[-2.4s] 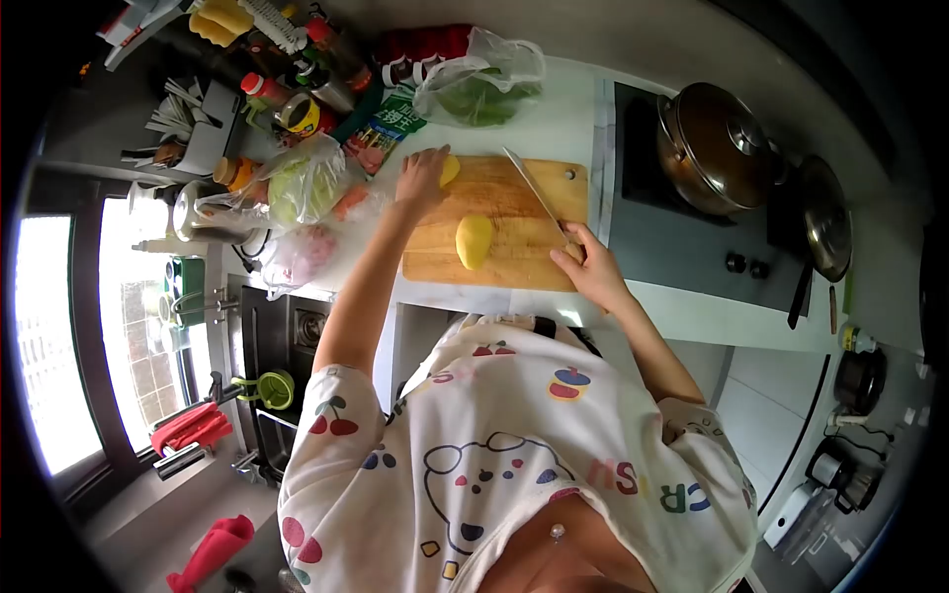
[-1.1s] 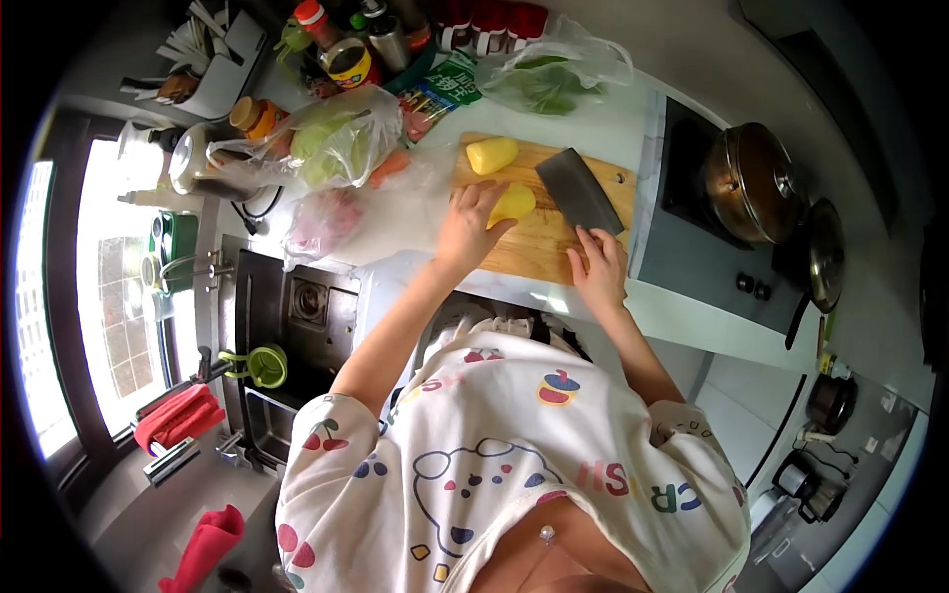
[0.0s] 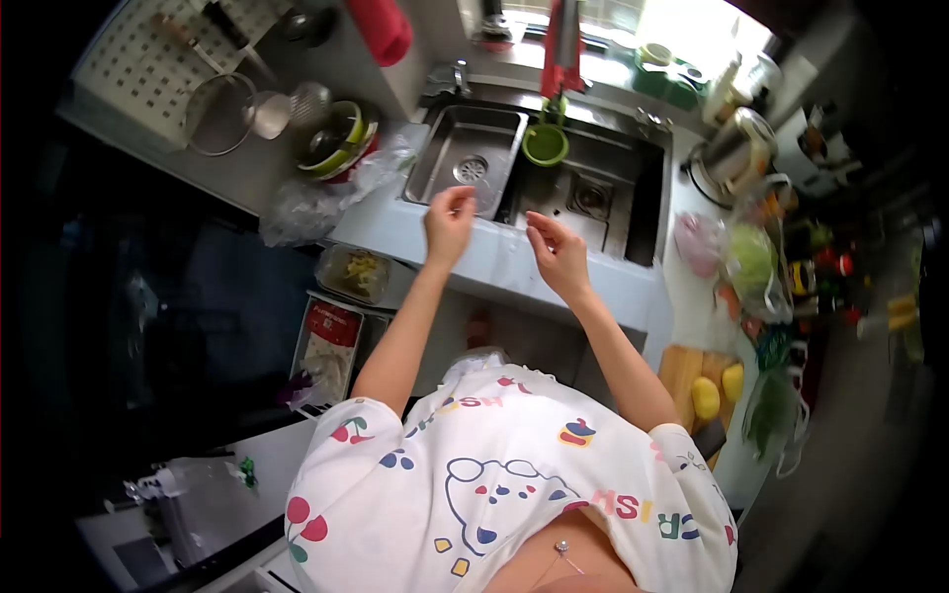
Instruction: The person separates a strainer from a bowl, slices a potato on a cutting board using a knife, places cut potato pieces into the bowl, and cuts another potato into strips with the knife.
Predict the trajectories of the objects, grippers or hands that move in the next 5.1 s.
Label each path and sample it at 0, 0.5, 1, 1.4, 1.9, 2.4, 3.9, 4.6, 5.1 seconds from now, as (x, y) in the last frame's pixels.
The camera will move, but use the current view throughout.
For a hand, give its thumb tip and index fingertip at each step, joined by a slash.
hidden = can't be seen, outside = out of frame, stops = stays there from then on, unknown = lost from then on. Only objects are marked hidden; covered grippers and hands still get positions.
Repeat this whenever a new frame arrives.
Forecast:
lime green plastic bowl: (340, 147) (340, 147) (340, 147) (351, 144) (347, 127) (367, 121) (550, 165) (618, 175) (630, 173)
white plastic strainer basket: (335, 138) (335, 138) (333, 132) (331, 128) (329, 121) (351, 117) (545, 160) (602, 194) (556, 201)
left hand: (470, 200)/(471, 190) (325, 163)/(319, 153) (339, 152)/(338, 130) (319, 151)/(316, 130) (309, 147)/(307, 139) (320, 146)/(314, 133) (503, 152)/(493, 138) (559, 171)/(551, 170) (530, 164)/(520, 166)
right hand: (530, 229)/(531, 215) (373, 130)/(376, 130) (353, 130)/(365, 131) (345, 121)/(351, 125) (356, 88)/(364, 89) (387, 80)/(397, 84) (583, 193)/(591, 193) (645, 236)/(651, 231) (644, 221)/(653, 224)

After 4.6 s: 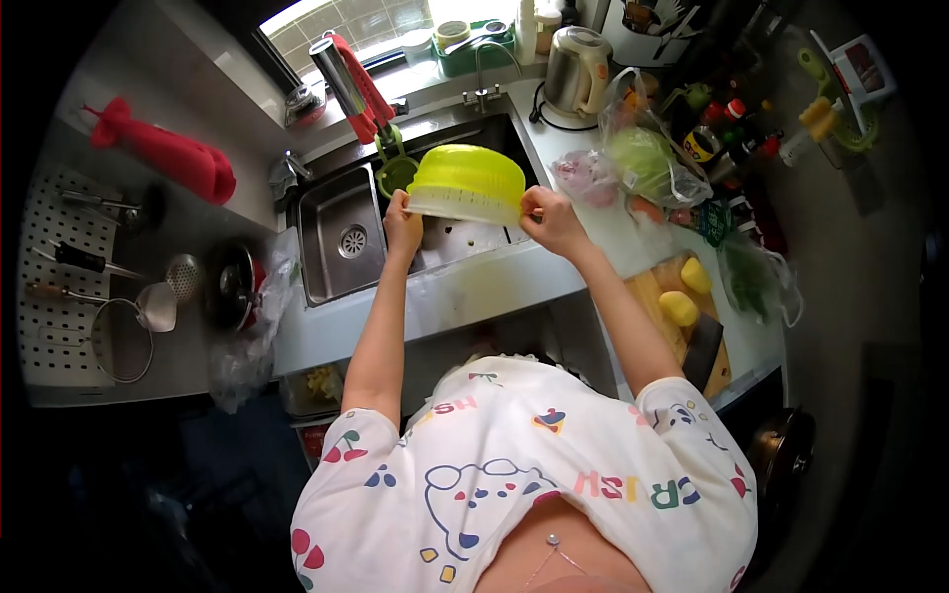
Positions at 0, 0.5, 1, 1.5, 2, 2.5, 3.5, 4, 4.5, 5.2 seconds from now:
cleaver with wooden handle: (701, 356) (701, 356) (701, 356) (701, 356) (701, 356) (701, 356) (714, 362) (714, 360) (723, 365) (711, 347)
peeled oval potato: (678, 308) (678, 308) (678, 308) (678, 308) (678, 308) (678, 308) (682, 314) (664, 339) (664, 348) (656, 347)
lime green plastic bowl: (469, 173) (476, 166) (430, 203) (431, 200) (481, 200) (588, 258) (598, 240) stops
white plastic strainer basket: (464, 200) (430, 232) (386, 281) (369, 282) (369, 282) (369, 282) (369, 282) hidden hidden hidden
left hand: (417, 202)/(409, 207) (388, 214)/(380, 222) (347, 303)/(342, 292) (398, 215)/(378, 182) (434, 204)/(430, 181) (565, 212)/(562, 212) (680, 327)/(709, 311) (666, 335)/(692, 339) (662, 363)/(685, 361) (658, 362)/(676, 358)
right hand: (524, 214)/(527, 206) (516, 199)/(525, 199) (476, 223)/(488, 223) (481, 216)/(489, 218) (529, 221)/(538, 220) (634, 264)/(638, 273) (675, 392)/(686, 389) (683, 391)/(701, 386) (707, 398)/(712, 390) (701, 382)/(701, 375)

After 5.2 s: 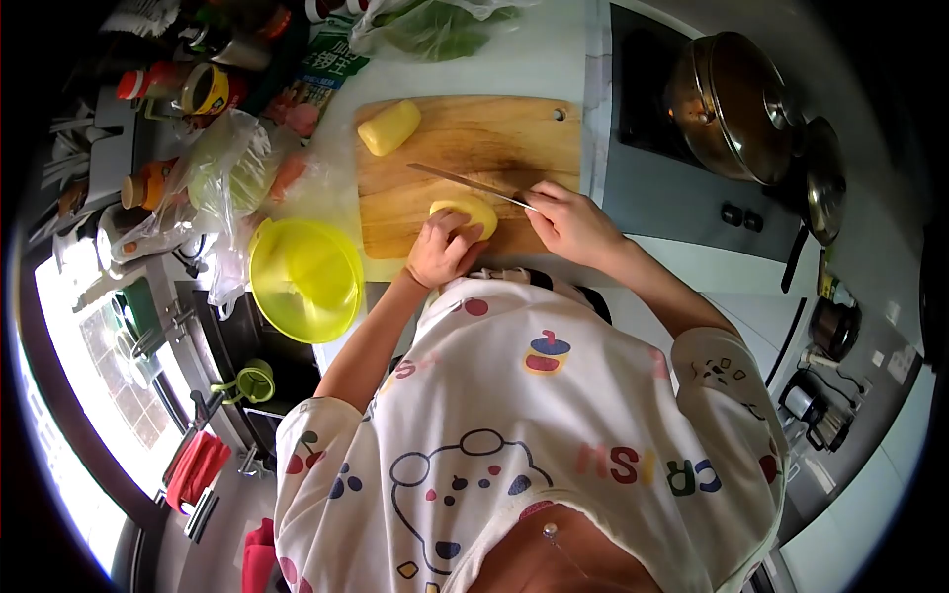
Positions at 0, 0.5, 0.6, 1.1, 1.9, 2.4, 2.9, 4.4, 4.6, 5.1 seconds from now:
cleaver with wooden handle: (483, 188) (489, 217) (493, 219) (502, 221) (497, 214) (484, 207) (475, 202) (484, 216) (491, 216) (495, 218)
right hand: (532, 213)/(524, 200) (552, 246)/(534, 226) (558, 248)/(538, 228) (567, 253)/(550, 233) (559, 243)/(546, 228) (545, 233)/(534, 223) (534, 225)/(538, 225) (551, 245)/(545, 234) (559, 251)/(553, 242) (556, 246)/(548, 236)

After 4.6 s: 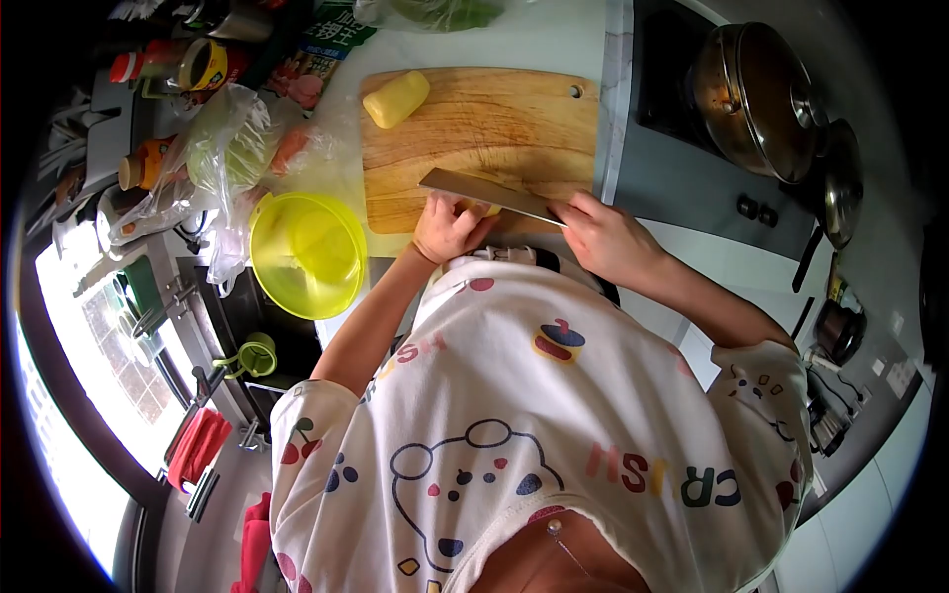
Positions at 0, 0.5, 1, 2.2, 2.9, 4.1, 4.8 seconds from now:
cleaver with wooden handle: (501, 196) (505, 197) (486, 187) (470, 173) (496, 193) (495, 191) (470, 178)
right hand: (571, 234)/(565, 225) (568, 229)/(560, 218) (549, 214)/(549, 209) (524, 198)/(528, 197) (562, 226)/(554, 216) (557, 222)/(566, 221) (531, 201)/(538, 205)

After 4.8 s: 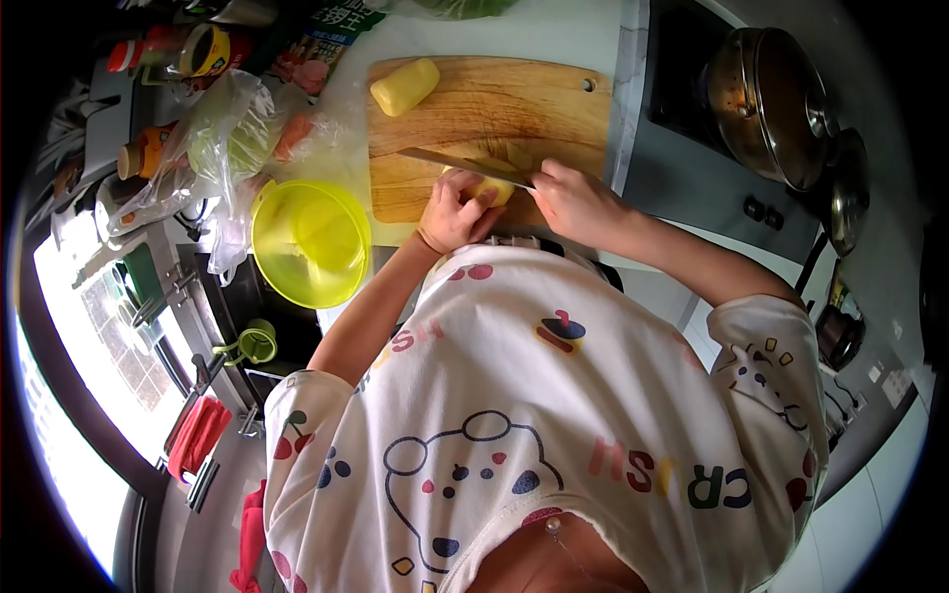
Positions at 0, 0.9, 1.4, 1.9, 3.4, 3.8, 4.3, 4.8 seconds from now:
cleaver with wooden handle: (479, 169) (473, 163) (483, 159) (477, 163) (505, 211) (522, 209) (549, 223) (548, 232)
peeled oval potato: (482, 185) (482, 183) (491, 192) (491, 207) hidden hidden (494, 204) (494, 204)
thin potato slices: (503, 153) (503, 153) (503, 153) (503, 153) (518, 167) (496, 135) (507, 137) (508, 140)
left hand: (497, 208)/(493, 193) (496, 208)/(493, 190) (489, 206)/(500, 178) (485, 219)/(499, 183) (514, 186)/(507, 158) (491, 125)/(494, 117) (512, 151)/(521, 137) (521, 136)/(522, 129)
right hand: (541, 195)/(547, 199) (532, 187)/(535, 191) (531, 187)/(533, 189) (529, 188)/(532, 190) (559, 220)/(547, 205) (574, 227)/(562, 212) (604, 239)/(589, 227) (599, 243)/(591, 234)

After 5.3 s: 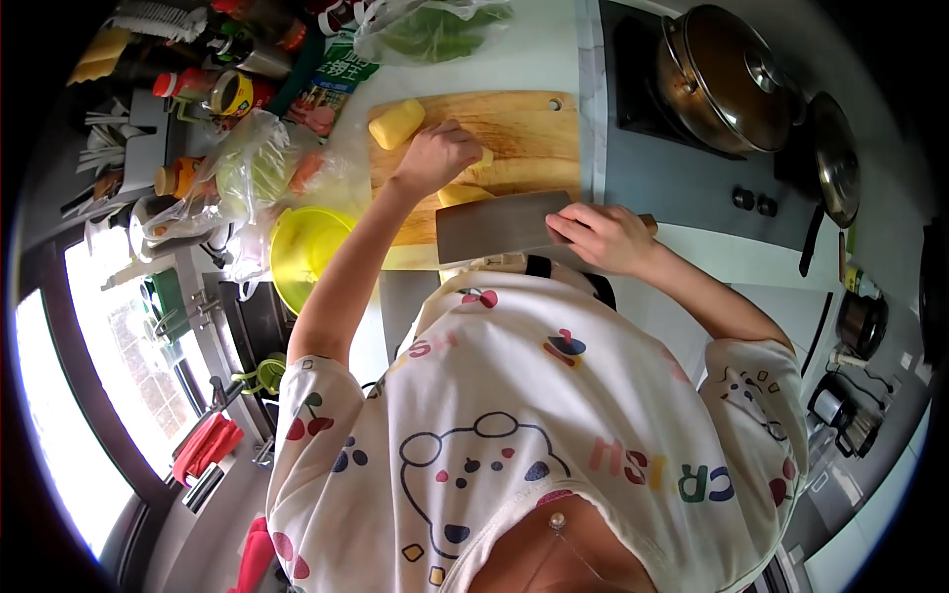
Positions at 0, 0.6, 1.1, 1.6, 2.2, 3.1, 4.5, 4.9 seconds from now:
cleaver with wooden handle: (517, 225) (538, 142) (498, 148) (491, 149) (492, 147) (496, 149) (493, 148) (501, 152)
left hand: (471, 158)/(472, 155) (464, 164)/(469, 144) (459, 172)/(478, 161) (461, 181)/(478, 165) stops
right hand: (570, 232)/(558, 226) (572, 176)/(579, 180) (538, 176)/(536, 168) (536, 179)/(537, 171) (535, 174)/(543, 173) (539, 176)/(550, 176) (534, 175)/(546, 178) (545, 177)/(555, 179)

